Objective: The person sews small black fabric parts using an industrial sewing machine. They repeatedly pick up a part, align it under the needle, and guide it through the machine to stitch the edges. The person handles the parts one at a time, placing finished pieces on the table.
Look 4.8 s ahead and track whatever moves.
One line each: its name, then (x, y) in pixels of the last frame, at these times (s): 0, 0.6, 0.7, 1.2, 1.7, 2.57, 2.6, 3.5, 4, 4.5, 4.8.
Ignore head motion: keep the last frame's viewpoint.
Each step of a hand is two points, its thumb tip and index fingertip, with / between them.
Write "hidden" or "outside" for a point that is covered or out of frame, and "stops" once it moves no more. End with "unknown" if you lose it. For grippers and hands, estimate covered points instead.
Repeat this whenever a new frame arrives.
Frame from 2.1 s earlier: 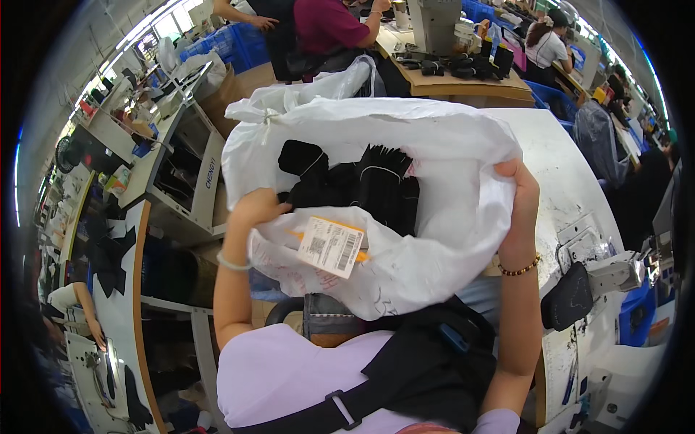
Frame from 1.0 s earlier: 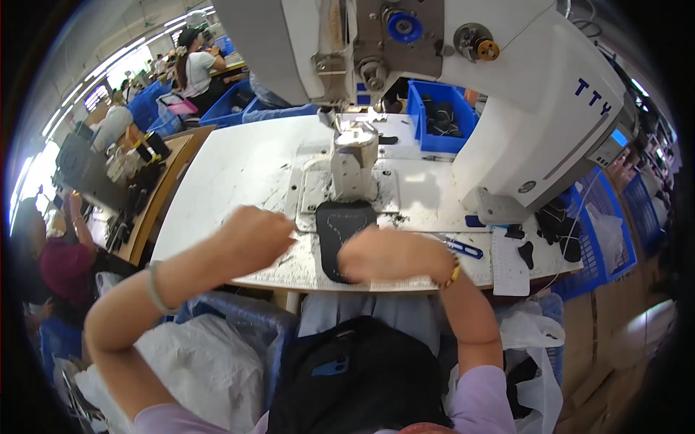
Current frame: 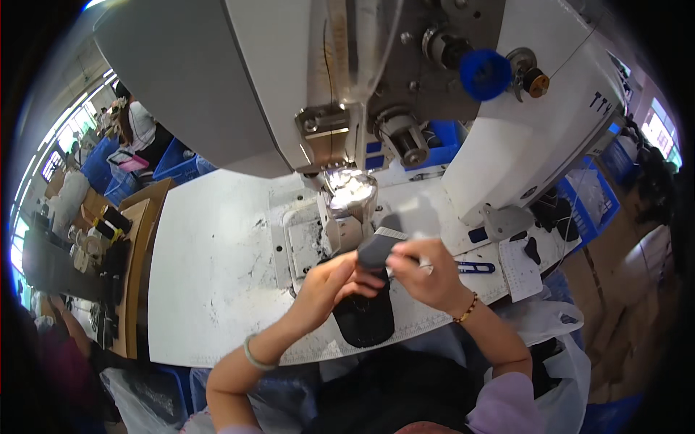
stack of small black patches: (380, 245) (408, 250) (417, 247) (425, 252) (417, 248) (428, 215) (428, 216) (407, 207) stops
white tie string: (392, 233) (387, 253) (400, 232) (404, 233) (418, 274) (437, 276) (436, 280) (436, 280) (436, 280) hidden hidden
black mesh shoe tongue: (365, 317) (365, 317) (365, 317) (365, 317) (365, 317) (365, 317) (365, 317) (357, 295) (340, 271) stops
small black T-shaped patch: hidden hidden hidden hidden hidden hidden hidden (410, 210) (421, 211) (350, 249) (347, 251)
left hand: (360, 261)/(373, 260) (393, 262)/(386, 229) (396, 264)/(395, 227) (396, 266)/(401, 236) (393, 255)/(376, 218) (425, 216)/(407, 212) (423, 217)/(403, 210) (348, 296)/(341, 275) (318, 261)/(315, 253) (347, 251)/(349, 234) (345, 254)/(347, 243)
right hand: (396, 270)/(391, 264) (408, 256)/(416, 243) (409, 253)/(418, 239) (414, 252)/(420, 242) (433, 281)/(436, 273) (448, 269)/(453, 266) (451, 265)/(455, 261) (419, 209)/(421, 199) (427, 205)/(425, 199) (361, 245)/(377, 239) (357, 245)/(373, 239)

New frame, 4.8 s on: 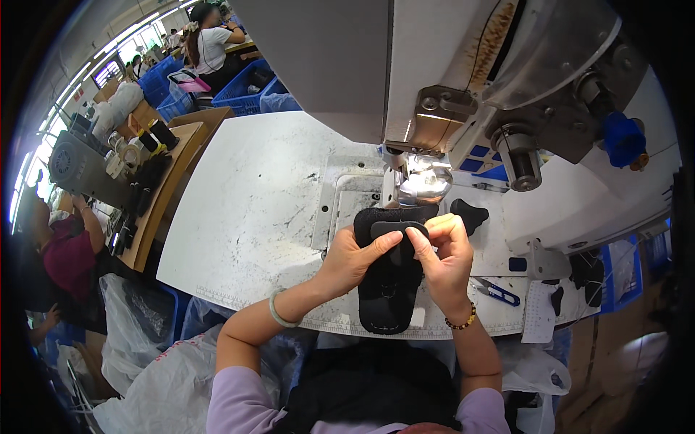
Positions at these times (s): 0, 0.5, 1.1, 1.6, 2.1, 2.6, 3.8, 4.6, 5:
black mesh shoe tongue: (391, 255) (393, 255) (396, 264) (392, 259) (409, 206) (408, 197) (409, 185) (414, 185) (416, 185)
small black T-shaped patch: (397, 235) (396, 234) (395, 235) (374, 210) (386, 177) (387, 181) (383, 185) (368, 191) (368, 197)
left hand: (395, 238)/(399, 228) (394, 240)/(396, 229) (391, 229)/(396, 226) (364, 207)/(369, 205) (387, 160)/(393, 160) (388, 165)/(394, 164) (374, 178)/(378, 167) (383, 177)/(393, 180) (360, 174)/(375, 177)
right hand: (410, 234)/(426, 234) (408, 233)/(424, 235) (440, 238)/(455, 234) (408, 248)/(387, 234) (419, 226)/(407, 194) (418, 230)/(404, 198) (441, 223)/(423, 204) (448, 211)/(446, 194) (453, 188)/(453, 179)

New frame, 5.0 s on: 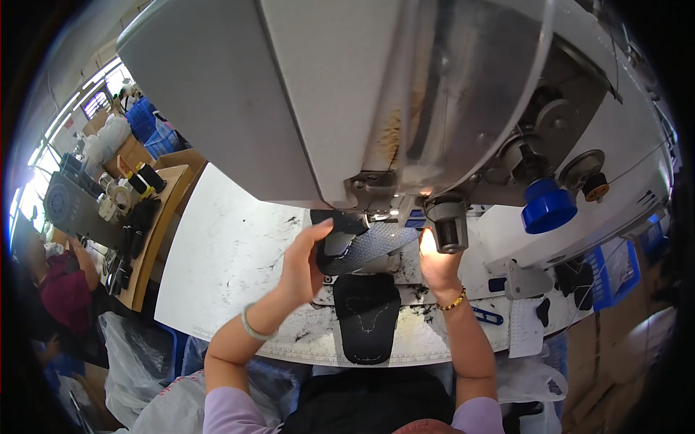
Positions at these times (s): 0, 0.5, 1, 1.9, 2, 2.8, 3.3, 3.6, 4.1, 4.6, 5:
black mesh shoe tongue: (367, 243) (359, 246) (360, 251) (366, 242) (369, 240) (365, 245) (365, 240) (366, 238) (377, 234) (373, 230) (353, 250)
small black T-shaped patch: (341, 241) (348, 246) (362, 247) (369, 238) (373, 235) (370, 234) (374, 228) (373, 226) (376, 229) (358, 239) (344, 246)
left hand: (330, 222)/(346, 222) (351, 224)/(353, 214) (357, 235)/(361, 235) (361, 267)/(376, 249) (361, 268)/(376, 249) (353, 247)/(365, 229) (348, 237)/(355, 227) (347, 237)/(356, 226) (344, 252)/(360, 235) (357, 258)/(373, 241) (343, 253)/(359, 231)
right hand: (423, 223)/(422, 215) (405, 253)/(390, 244) (399, 262)/(393, 255) (397, 262)/(396, 255) (397, 262)/(398, 255) (387, 263)/(380, 252) (381, 256)/(378, 244) (382, 252)/(378, 236) (380, 256)/(379, 245) (391, 246)/(391, 232) (391, 245)/(392, 236)

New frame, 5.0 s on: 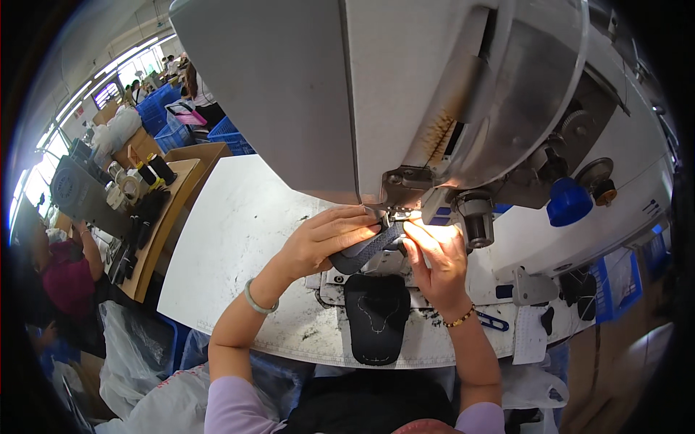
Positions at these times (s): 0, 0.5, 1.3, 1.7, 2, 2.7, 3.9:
black mesh shoe tongue: (367, 250) (386, 261) (386, 252) (382, 247) (382, 235) (387, 234) (369, 260)
small black T-shaped patch: (358, 245) (382, 255) (384, 240) (381, 230) (376, 226) hidden (368, 249)
left hand: (356, 252)/(374, 231) (366, 267)/(380, 240) (364, 250)/(376, 230) (363, 236)/(373, 219) (352, 232)/(367, 220) (359, 253)/(374, 227) (359, 238)/(367, 225)
right hand: (404, 246)/(405, 237) (390, 277)/(390, 271) (407, 261)/(403, 255) (407, 254)/(402, 244) (402, 253)/(400, 240) (397, 257)/(395, 245) (396, 267)/(389, 256)

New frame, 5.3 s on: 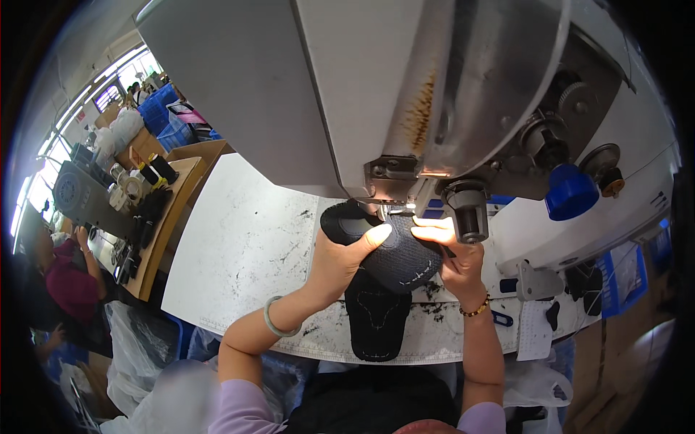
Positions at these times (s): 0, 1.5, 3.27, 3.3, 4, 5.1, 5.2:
black mesh shoe tongue: (389, 250) (264, 229) (244, 261) stops
small black T-shaped patch: (363, 229) (257, 220) (244, 251) stops
black mesh shoe tongue: (378, 317) (378, 317) (377, 293) (376, 292) (377, 287) (376, 290) (368, 285)
small black T-shaped patch: hidden hidden (461, 240) (461, 238) (382, 273) (380, 268) (366, 261)
left hand: (383, 229)/(378, 218) (262, 215)/(245, 209) (359, 270)/(367, 262) (358, 267)/(367, 260) (381, 275)/(389, 268) (371, 260)/(379, 260) (359, 255)/(366, 255)
right hand: (433, 244)/(418, 233) (489, 214)/(487, 199) (467, 244)/(474, 232) (467, 242)/(475, 233) (395, 269)/(414, 262) (403, 301)/(386, 298) (392, 298)/(376, 287)

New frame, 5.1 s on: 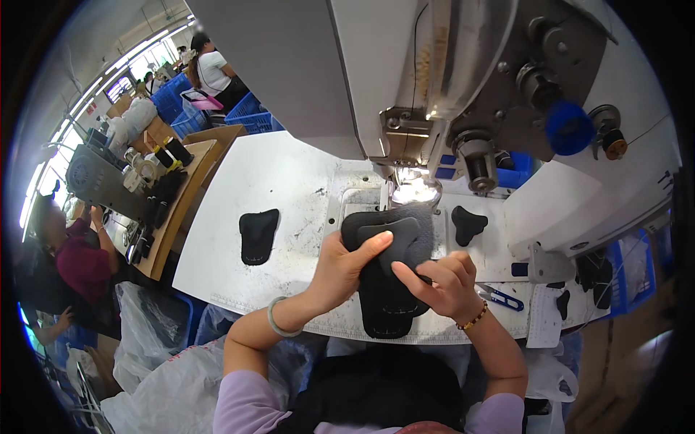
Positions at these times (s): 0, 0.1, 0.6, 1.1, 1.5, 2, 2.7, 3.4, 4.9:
black mesh shoe tongue: (388, 260) (380, 254) (391, 221) (395, 221) (395, 221) (388, 213) (386, 209) (393, 206) (384, 212)
small black T-shaped patch: (392, 240) (379, 231) (382, 188) (386, 192) (388, 202) (381, 194) (377, 191) (365, 197) (387, 213)
left hand: (384, 230)/(392, 232) (371, 225)/(378, 227) (377, 178)/(386, 177) (377, 178)/(384, 174) (383, 189)/(388, 185) (378, 180)/(385, 173) (374, 183)/(383, 182) (378, 192)/(386, 194) (380, 201)/(387, 201)
right hand: (414, 274)/(397, 270) (404, 270)/(387, 257) (415, 231)/(399, 204) (406, 236)/(403, 205) (409, 232)/(406, 206) (429, 232)/(409, 206) (436, 231)/(418, 207) (442, 215)/(440, 201) (426, 231)/(420, 216)

